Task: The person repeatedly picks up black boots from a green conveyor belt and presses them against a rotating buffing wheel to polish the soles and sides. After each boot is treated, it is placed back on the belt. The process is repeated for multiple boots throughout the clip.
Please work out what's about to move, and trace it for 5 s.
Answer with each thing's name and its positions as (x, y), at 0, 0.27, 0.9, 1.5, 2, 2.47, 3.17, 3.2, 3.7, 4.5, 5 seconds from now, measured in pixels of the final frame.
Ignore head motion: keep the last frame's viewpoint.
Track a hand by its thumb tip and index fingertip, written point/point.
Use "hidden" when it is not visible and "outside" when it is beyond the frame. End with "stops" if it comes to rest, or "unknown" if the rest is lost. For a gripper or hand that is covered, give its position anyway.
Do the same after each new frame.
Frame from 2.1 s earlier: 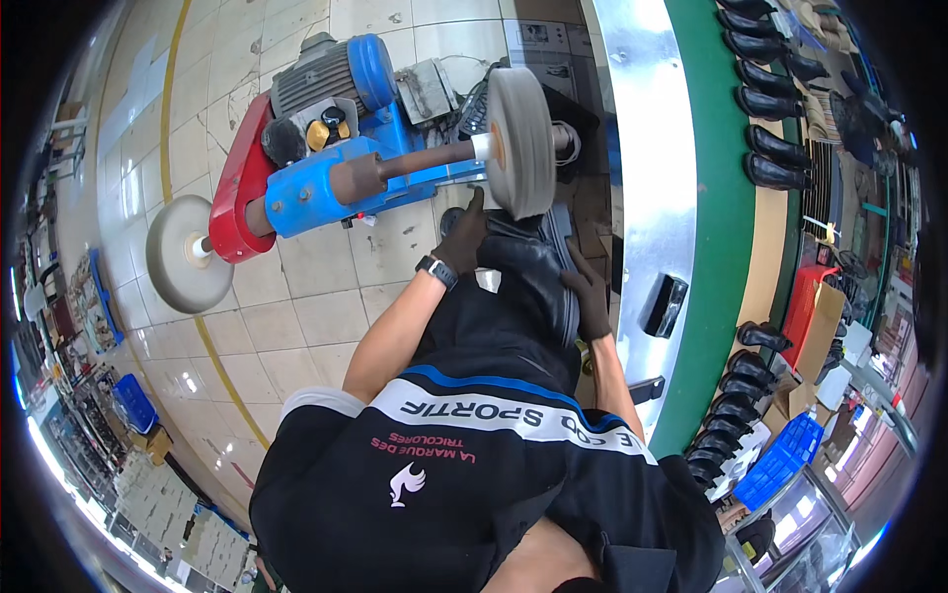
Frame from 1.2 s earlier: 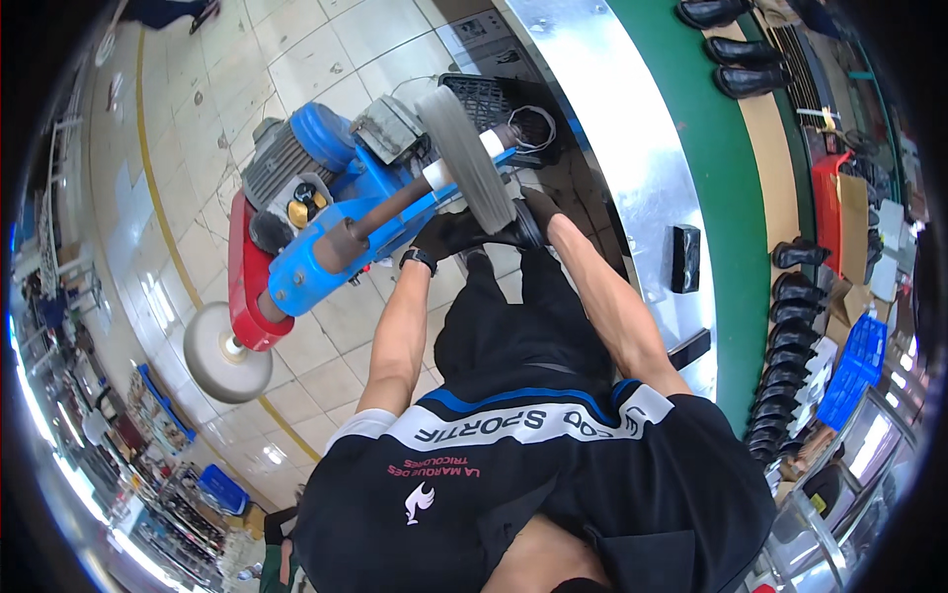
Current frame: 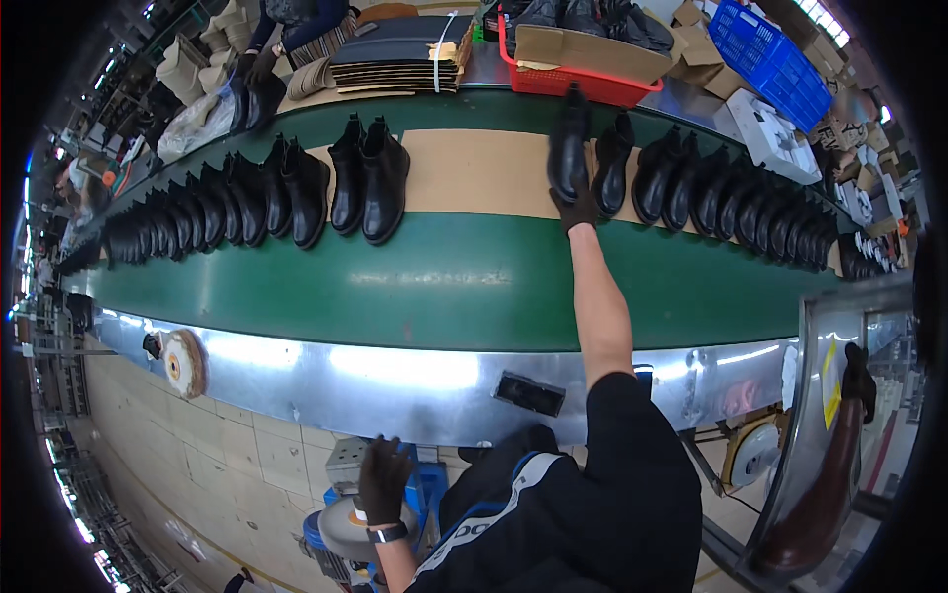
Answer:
black leather ankle boot: (569, 145) (580, 172) stops
black leather ankle boot: (385, 181) (385, 181) (395, 222) (467, 558) (467, 528) (442, 497) (457, 558) (457, 557) (441, 543) (443, 529) (429, 550)
left hand: (382, 459)/(391, 443) (402, 483)/(414, 472) (420, 450)/(416, 433) (409, 525)/(452, 513) (407, 539)/(410, 512) (391, 493)/(400, 471) (404, 532)/(416, 508) (404, 529)/(416, 505) (406, 516)/(408, 500) (406, 543)/(407, 543) (393, 523)/(387, 526)
right hand: (551, 192)/(568, 178) (531, 202)/(550, 209) (384, 234)/(398, 206) (504, 537)/(441, 543) (507, 519)/(499, 503) (442, 512)/(441, 510) (494, 571)/(450, 561) (489, 572)/(446, 564) (469, 557)/(436, 544) (451, 487)/(458, 494) (433, 523)/(437, 524)

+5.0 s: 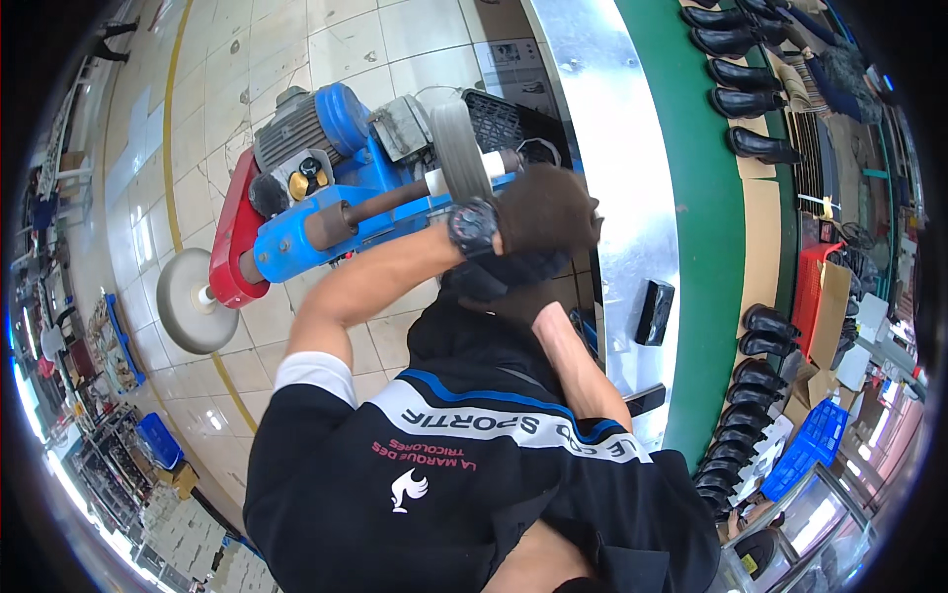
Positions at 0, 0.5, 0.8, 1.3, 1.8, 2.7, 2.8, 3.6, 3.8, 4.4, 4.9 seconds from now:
black leather ankle boot: (504, 270) (507, 282) (501, 263) (509, 275) (478, 287) (515, 299) (516, 293) (526, 287) (500, 287) (514, 272) (490, 277)
left hand: (583, 225)/(575, 217) (458, 259)/(458, 246) (477, 210)/(494, 213) (465, 214)/(490, 218) (435, 260)/(433, 256) (473, 280)/(472, 271) (479, 281)/(485, 266) (504, 261)/(518, 257) (477, 295)/(486, 277) (473, 263)/(484, 252) (443, 284)/(462, 260)
right hand: (505, 257)/(483, 258) (524, 273)/(494, 282) (515, 230)/(484, 236) (514, 262)/(491, 261) (483, 332)/(513, 267) (546, 333)/(527, 317) (558, 328)/(531, 319) (556, 326)/(573, 280) (536, 341)/(549, 290) (565, 265)/(545, 261) (536, 262)/(518, 258)

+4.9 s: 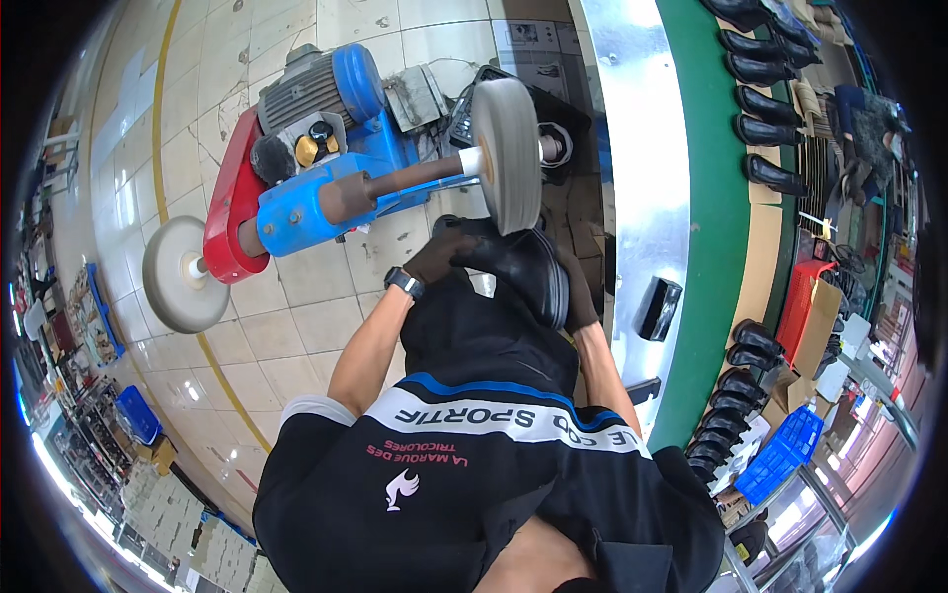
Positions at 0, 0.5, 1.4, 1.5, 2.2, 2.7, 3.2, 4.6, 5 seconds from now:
black leather ankle boot: (521, 267) (485, 234) (768, 302) (774, 309) (771, 342) (761, 325) stops
black polishing wax block: (659, 308) (659, 308) (659, 308) (659, 308) (659, 308) (659, 300) (588, 241) (519, 244) (592, 250)
left hand: (456, 266)/(477, 243) (438, 232)/(453, 215) (761, 198)/(762, 177) (788, 174)/(787, 160) (637, 259)/(632, 234) (605, 273)/(621, 260) (549, 277)/(555, 264) (484, 266)/(477, 248) (498, 264)/(516, 249)
right hand: (559, 253)/(538, 246) (509, 211)/(488, 219) (741, 352)/(733, 340) (744, 357)/(737, 345) (744, 321)/(739, 325) (624, 301)/(648, 304) (556, 262)/(581, 230) (477, 254)/(510, 220) (553, 245)/(578, 233)

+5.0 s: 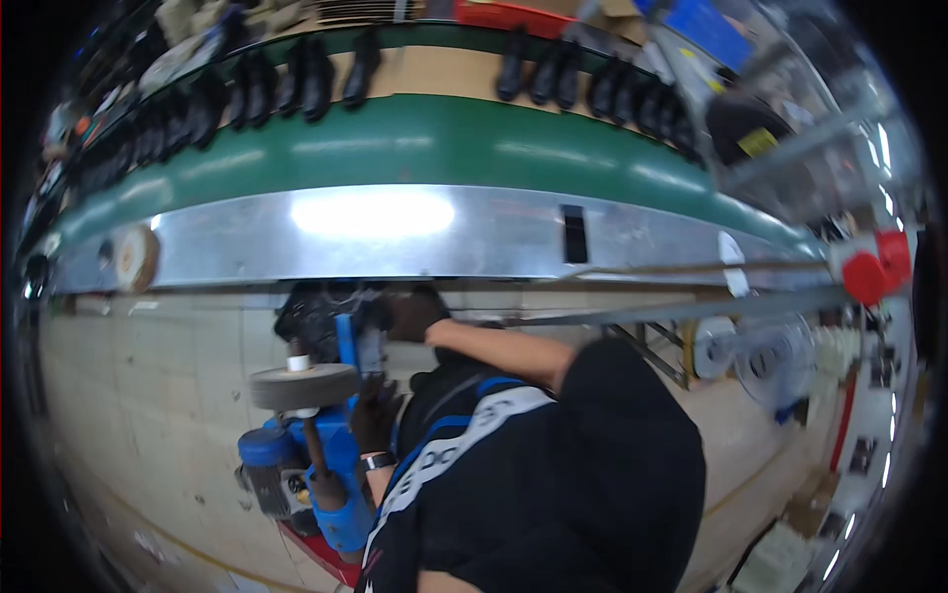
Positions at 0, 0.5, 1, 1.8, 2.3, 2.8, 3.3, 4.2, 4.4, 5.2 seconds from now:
black leather ankle boot: (361, 68) (361, 68) (365, 76) (332, 181) (379, 415) (409, 391) (361, 404) (381, 410) (357, 425) (362, 365)
black polishing wax block: (378, 319) (494, 245) hidden hidden (494, 242) stops
left hand: (390, 397)/(383, 376) (390, 333)/(396, 318) (403, 412)/(404, 406) (362, 296)/(328, 272) (383, 355)/(370, 338) (382, 366)/(379, 355) (366, 379)/(369, 374) (363, 389)/(375, 368) (369, 394)/(380, 372) (358, 380)/(355, 373)
right hand: (388, 337)/(383, 308) (463, 232)/(476, 201) (352, 82)/(383, 76) (379, 266)/(358, 219) (460, 362)/(397, 327) (484, 419)/(444, 372) (397, 418)/(381, 386) (437, 421)/(400, 377) (408, 405)/(370, 386) (370, 349)/(380, 359)

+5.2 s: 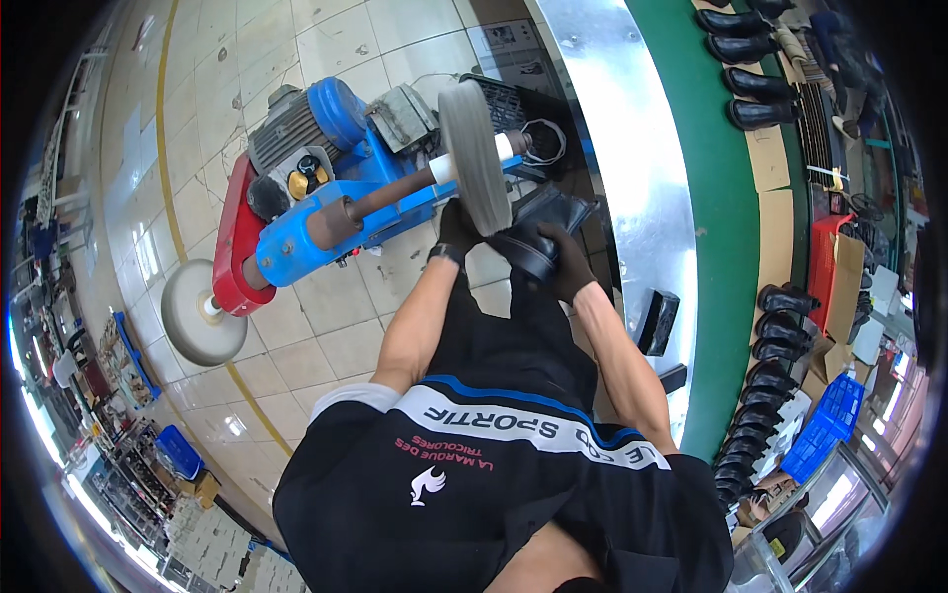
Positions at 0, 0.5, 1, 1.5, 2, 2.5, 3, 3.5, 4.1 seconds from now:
black leather ankle boot: (533, 234) (510, 258) (524, 270) (527, 246) (530, 263) (518, 278) (527, 278) (539, 283) (532, 260)
left hand: (472, 203)/(478, 196) (478, 204)/(475, 211) (567, 283)/(568, 274) (491, 220)/(487, 207) (484, 202)/(507, 204) (449, 233)/(474, 240) (476, 239)/(490, 232) (500, 213)/(495, 198) (492, 232)/(502, 222)
right hand: (544, 231)/(525, 238) (543, 243)/(525, 252) (520, 240)/(500, 237) (539, 226)/(503, 229) (535, 253)/(514, 253) (516, 284)/(516, 265) (545, 342)/(557, 275) (558, 319)/(548, 293) (568, 272)/(523, 267)

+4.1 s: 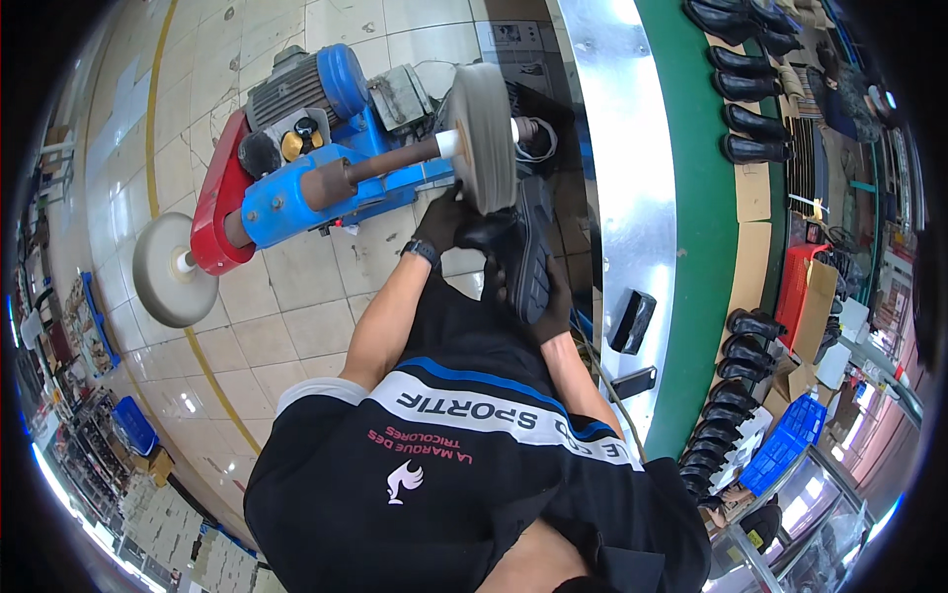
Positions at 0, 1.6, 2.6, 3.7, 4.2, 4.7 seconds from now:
black leather ankle boot: (514, 249) (480, 230) (760, 306) stops
black leather ankle boot: (755, 148) (755, 148) (755, 148) (656, 221) (429, 180) (512, 330)
left hand: (479, 216)/(489, 207) (451, 251)/(439, 243) (557, 257)/(556, 232) (627, 213)/(643, 184) (456, 215)/(505, 226) (434, 255)/(459, 257)
right hand: (555, 260)/(509, 252) (523, 227)/(530, 215) (711, 276)/(706, 279) (641, 248)/(671, 220) (612, 327)/(637, 331) (588, 360)/(534, 278)

